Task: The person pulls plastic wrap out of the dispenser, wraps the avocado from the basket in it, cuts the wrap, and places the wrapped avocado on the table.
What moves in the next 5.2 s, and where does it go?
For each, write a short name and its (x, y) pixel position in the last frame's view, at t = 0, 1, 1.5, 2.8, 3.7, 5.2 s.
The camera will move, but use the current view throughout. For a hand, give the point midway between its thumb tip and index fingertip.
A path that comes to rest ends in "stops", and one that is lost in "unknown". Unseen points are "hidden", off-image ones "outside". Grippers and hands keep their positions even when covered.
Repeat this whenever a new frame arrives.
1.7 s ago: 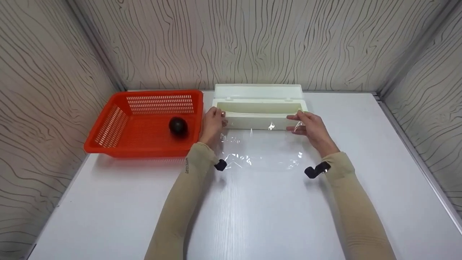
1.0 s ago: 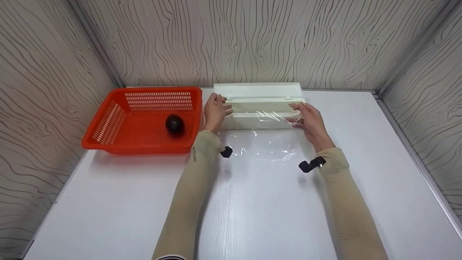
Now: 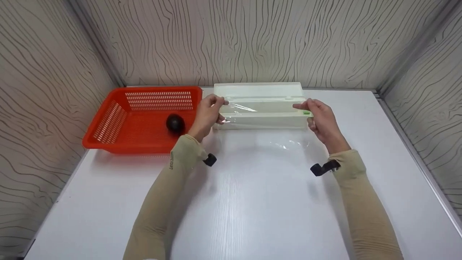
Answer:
clear plastic wrap sheet: (264, 126) (268, 159) (265, 161) stops
left hand: (231, 108) (233, 156) (231, 170) (226, 153) unknown
right hand: (310, 111) (304, 150) (304, 163) (312, 148) (312, 120) (312, 106)

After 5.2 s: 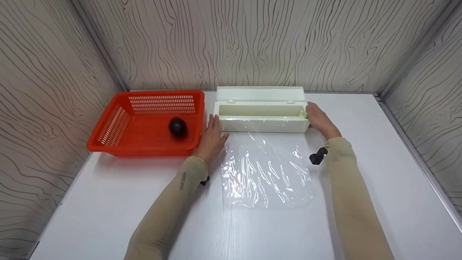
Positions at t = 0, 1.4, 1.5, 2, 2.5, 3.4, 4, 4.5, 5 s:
dark avocado: (178, 127) (178, 127) (178, 127) (178, 127) (178, 127) (179, 123) (182, 123) (183, 120) (186, 105)
left hand: (228, 130) (228, 115) (216, 107) (178, 97) (182, 113) (192, 125) (189, 128) (191, 127) (194, 113)

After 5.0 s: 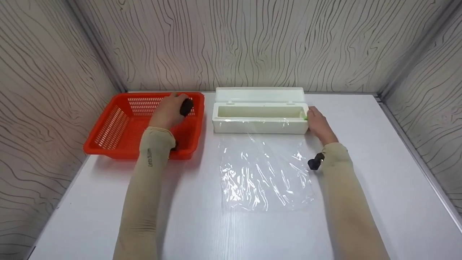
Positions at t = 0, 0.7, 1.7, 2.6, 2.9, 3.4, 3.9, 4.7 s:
dark avocado: (184, 107) (238, 122) (265, 157) (269, 173) (269, 173) (269, 172) (268, 170) (267, 169)
left hand: (193, 115) (245, 130) (271, 165) (278, 181) (275, 180) (273, 179) (272, 177) (267, 173)

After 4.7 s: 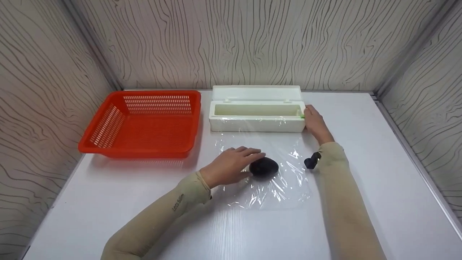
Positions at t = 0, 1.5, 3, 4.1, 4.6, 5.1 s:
clear plastic wrap sheet: (263, 163) (261, 163) (262, 160) (261, 150) stops
left hand: (264, 171) (228, 206) (224, 198) (225, 173) (226, 161) (224, 156)
right hand: (310, 113) (310, 210) (313, 205) (313, 173) (310, 160) (306, 157)

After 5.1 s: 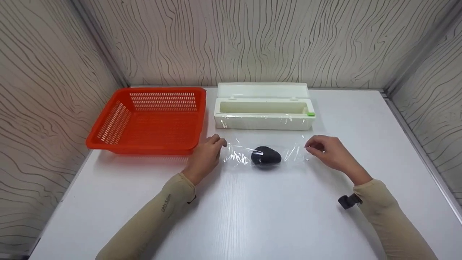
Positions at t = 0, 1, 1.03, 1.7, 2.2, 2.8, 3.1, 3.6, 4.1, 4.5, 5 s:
left hand: (229, 154) (243, 158) (243, 158) (236, 160) (243, 167) (241, 167) (240, 167) (238, 170) (254, 163) (269, 164) (268, 162)
right hand: (312, 156) (308, 158) (308, 158) (308, 158) (307, 159) (297, 152) (276, 163) stops

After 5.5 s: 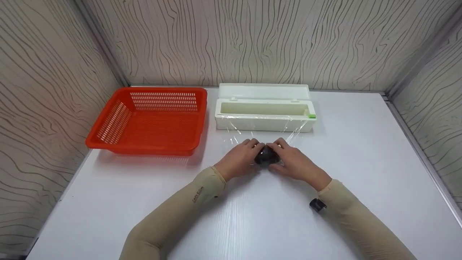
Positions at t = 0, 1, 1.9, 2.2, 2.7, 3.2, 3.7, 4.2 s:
clear plastic wrap sheet: (266, 139) (266, 135) (266, 133) (266, 133) (266, 132) stops
dark avocado: (266, 155) (266, 149) (266, 146) (266, 145) (266, 143) (266, 141) stops
left hand: (268, 162) (268, 156) (267, 151) (266, 150) (269, 150) (267, 146) stops
right hand: (273, 163) (273, 157) (271, 153) (271, 152) (271, 149) (271, 148) stops

